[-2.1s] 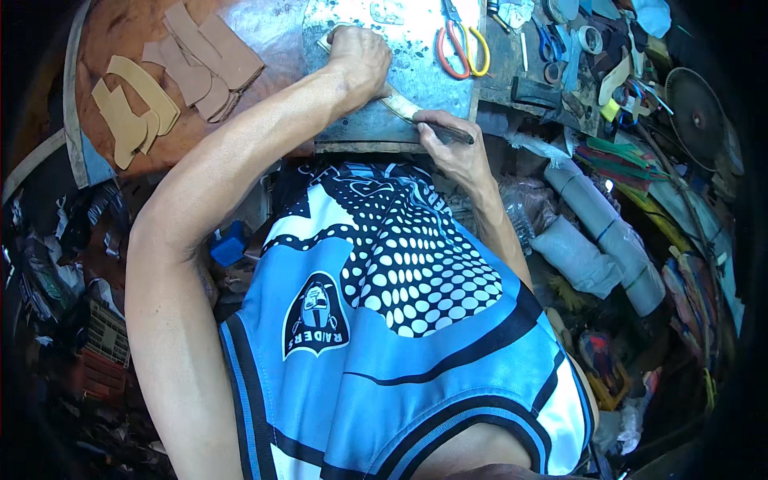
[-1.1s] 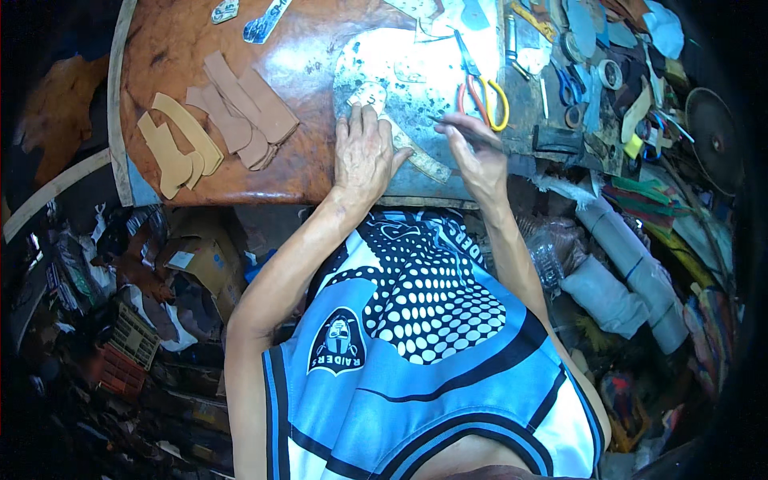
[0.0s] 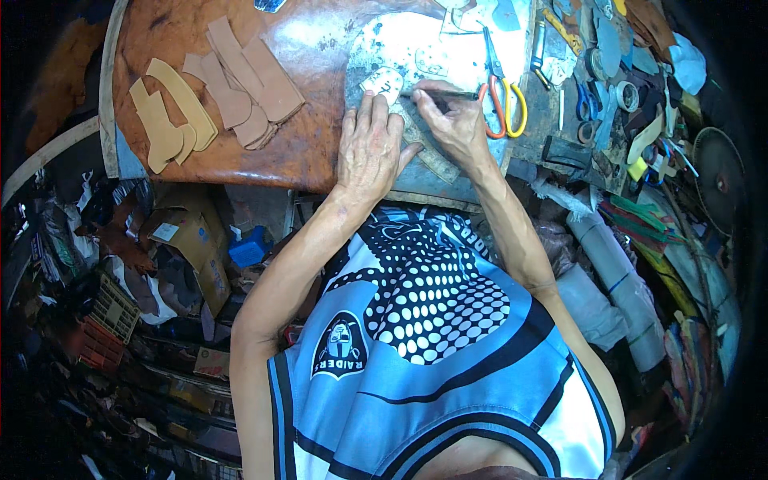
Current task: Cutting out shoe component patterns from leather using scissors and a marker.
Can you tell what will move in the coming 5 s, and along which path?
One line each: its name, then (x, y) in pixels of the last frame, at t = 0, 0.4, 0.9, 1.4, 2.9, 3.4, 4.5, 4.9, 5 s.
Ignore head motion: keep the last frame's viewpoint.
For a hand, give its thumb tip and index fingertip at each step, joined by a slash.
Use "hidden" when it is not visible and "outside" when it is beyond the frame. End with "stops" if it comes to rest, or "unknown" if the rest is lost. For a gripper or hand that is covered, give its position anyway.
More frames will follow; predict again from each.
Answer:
black marker pen: (444, 96) (440, 102) (446, 101) hidden (411, 145) (518, 149) (489, 168) (509, 93) (512, 89)
cream pattern template with yellow reverse: (412, 134) (412, 134) (412, 134) (412, 134) (412, 134) (412, 134) (429, 146) (492, 132) (473, 129)
printed cardboard pattern with grey reverse: hidden hidden hidden hidden hidden hidden (398, 117) (380, 97) (377, 79)
left hand: (414, 146)/(393, 120) (416, 145)/(396, 119) (415, 147)/(399, 118) (416, 146)/(400, 103) (410, 149)/(389, 99) (410, 138)/(387, 97) (331, 54)/(342, 51) (329, 47)/(345, 36) (302, 46)/(313, 29)
right hand: (419, 97)/(417, 91) (417, 102)/(416, 94) (420, 102)/(418, 96) (486, 120)/(479, 103) (437, 145)/(433, 138) (498, 130)/(480, 130) (453, 153)/(450, 148) (481, 86)/(481, 82) (489, 76)/(496, 69)

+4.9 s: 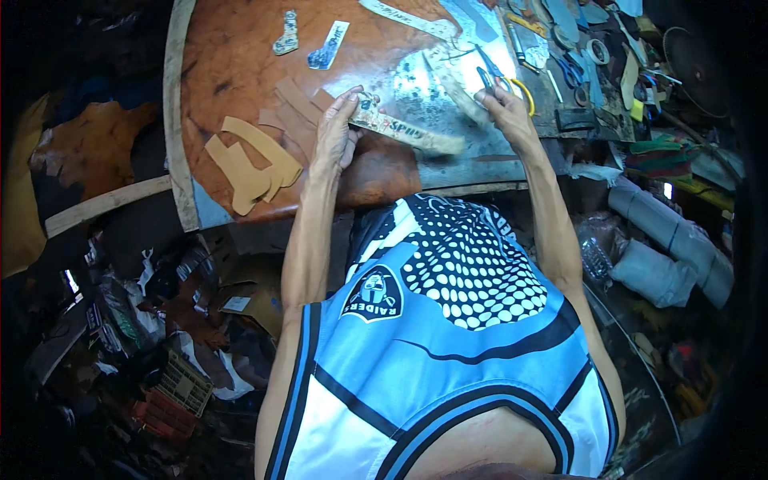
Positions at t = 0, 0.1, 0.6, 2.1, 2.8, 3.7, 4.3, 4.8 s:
scissors with orange and yellow handles: (499, 77) (499, 77) (505, 84) (450, 98) (418, 110) (419, 106) (425, 109) (435, 110)
black marker pen: (485, 80) (488, 78) (482, 97) stops
cream pattern template with yellow reverse: (456, 91) (445, 78) stops
printed cardboard pattern with grey reverse: (404, 128) (398, 113) (343, 43) (324, 9) (334, 11) (346, 11) (355, 12) (381, 19)
left hand: (355, 96)/(365, 87) (334, 97)/(340, 85) (319, 96)/(308, 84) (349, 40)/(351, 33) (369, 38)/(365, 32) (377, 40)/(371, 32) (389, 46)/(384, 37) (409, 66)/(406, 53)
right hand: (481, 97)/(482, 97) (485, 88)/(490, 82) (516, 103)/(521, 99) (431, 108)/(434, 115) (407, 128)/(421, 134) (411, 127)/(426, 132) (420, 133)/(431, 138) (423, 135)/(439, 139)

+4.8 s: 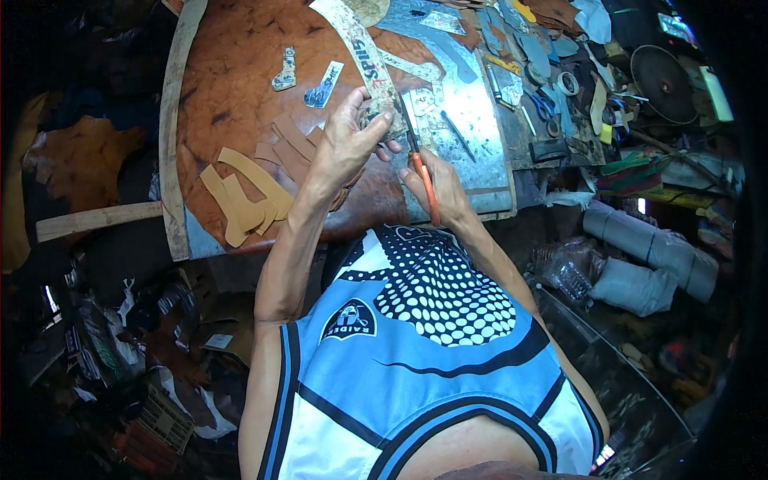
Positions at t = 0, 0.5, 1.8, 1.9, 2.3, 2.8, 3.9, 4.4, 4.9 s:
scissors with orange and yellow handles: (415, 154) (418, 157) (416, 160) (420, 159) (421, 162) (420, 168) (423, 173) stops
printed cardboard pattern with grey reverse: (368, 65) (372, 67) (379, 80) (385, 88) (386, 88) (385, 95) (388, 113) (394, 115) (398, 133)
left hand: (392, 111)/(390, 97) (395, 115)/(394, 100) (394, 122)/(395, 108) (399, 126)/(399, 111) (403, 131)/(405, 116) (393, 113)/(392, 101) (396, 121)/(394, 122) (402, 123)/(400, 123) (396, 123)/(397, 128)
right hand: (403, 173)/(417, 175) (409, 176)/(418, 181) (410, 179)/(419, 179) (411, 179)/(420, 177) (409, 182)/(417, 175) (410, 186)/(419, 184) (412, 192)/(412, 176) (411, 194)/(418, 186) (399, 202)/(416, 184)

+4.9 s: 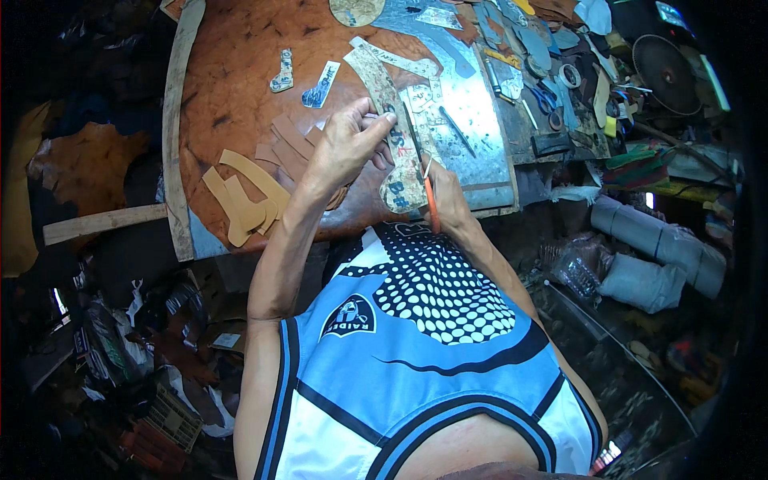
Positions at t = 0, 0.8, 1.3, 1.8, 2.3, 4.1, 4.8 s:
printed cardboard pattern with grey reverse: (395, 125) (399, 131) (401, 144) (403, 148) (414, 159) (407, 176) (404, 173)
left hand: (393, 115)/(394, 120) (397, 116)/(398, 122) (398, 115)/(397, 120) (401, 117)/(399, 122) (410, 130)/(407, 137) (406, 124)/(404, 131) (396, 114)/(397, 123)
right hand: (399, 194)/(416, 176) (393, 206)/(422, 187) (402, 187)/(413, 175) (402, 192)/(414, 181) (406, 186)/(416, 173) (414, 189)/(425, 188) (414, 186)/(422, 187)

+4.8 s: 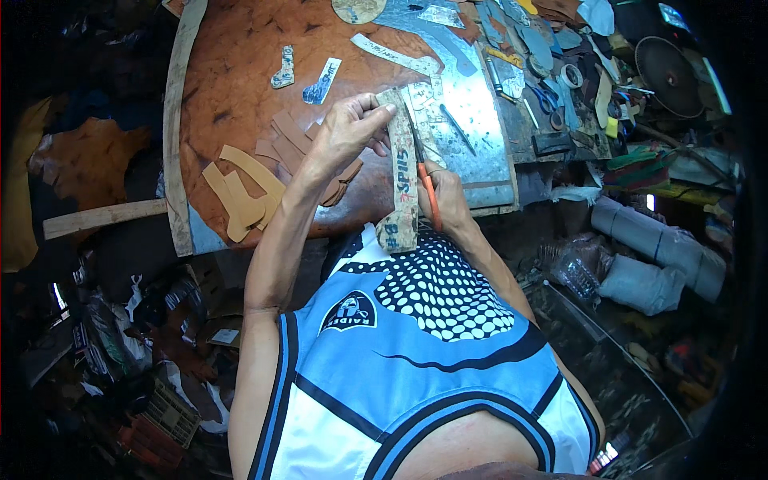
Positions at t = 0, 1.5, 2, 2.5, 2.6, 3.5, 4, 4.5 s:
scissors with orange and yellow handles: (421, 166) (430, 164) (491, 150) (492, 136) (489, 128) (506, 137) stops
printed cardboard pattern with grey reverse: (403, 168) (410, 189) (393, 151) (367, 139) (348, 153) (354, 107) (370, 125) (392, 150)
left hand: (396, 110)/(397, 119) (412, 126)/(409, 138) (375, 99)/(379, 106) (338, 92)/(347, 97) (327, 100)/(336, 106) (368, 114)/(356, 112) (481, 144)/(479, 138) (412, 157)/(396, 164)
right hand: (413, 182)/(421, 183) (416, 179)/(424, 179) (478, 152)/(489, 155) (493, 153)/(508, 148) (486, 146)/(495, 138) (582, 142)/(583, 138) (583, 194)/(580, 191) (426, 157)/(435, 147)

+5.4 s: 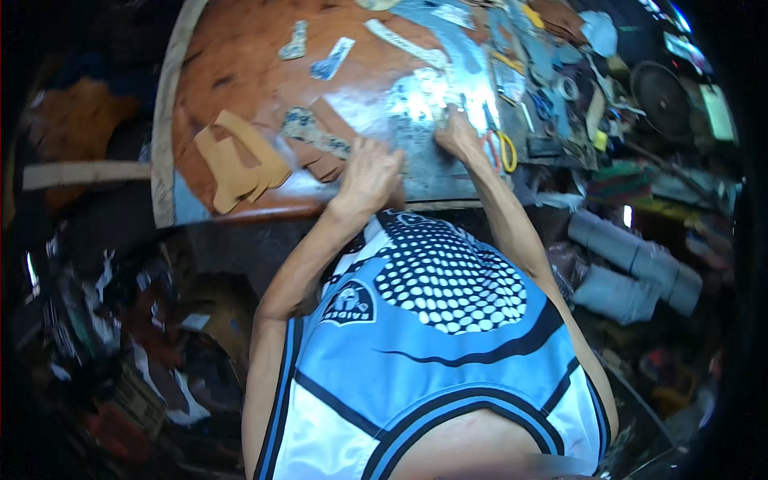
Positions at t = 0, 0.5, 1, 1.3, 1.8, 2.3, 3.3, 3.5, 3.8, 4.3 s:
cream pattern template with yellow reverse: (455, 101) (519, 149) (378, 92) (463, 217) (466, 148) (392, 82) (346, 63) (332, 63) (255, 23) (259, 45)
printed cardboard pattern with grey reverse: (326, 139) (346, 115) (363, 193) (358, 187) (428, 126) (341, 127) (340, 132) (342, 137) (241, 80) (344, 90)
left hand: (400, 173)/(397, 159) (397, 134)/(396, 129) (410, 231)/(429, 213) (367, 192)/(375, 177) (441, 145)/(436, 130) (380, 84)/(375, 96) (341, 63)/(351, 73) (337, 69)/(347, 80) (242, 14)/(241, 27) (317, 16)/(336, 33)
right hand: (445, 127)/(451, 110) (501, 180)/(500, 173) (393, 119)/(391, 111) (480, 246)/(481, 237) (481, 189)/(476, 172) (456, 79)/(471, 82) (366, 60)/(364, 55) (358, 82)/(352, 71) (410, 89)/(401, 82) (382, 117)/(373, 113)

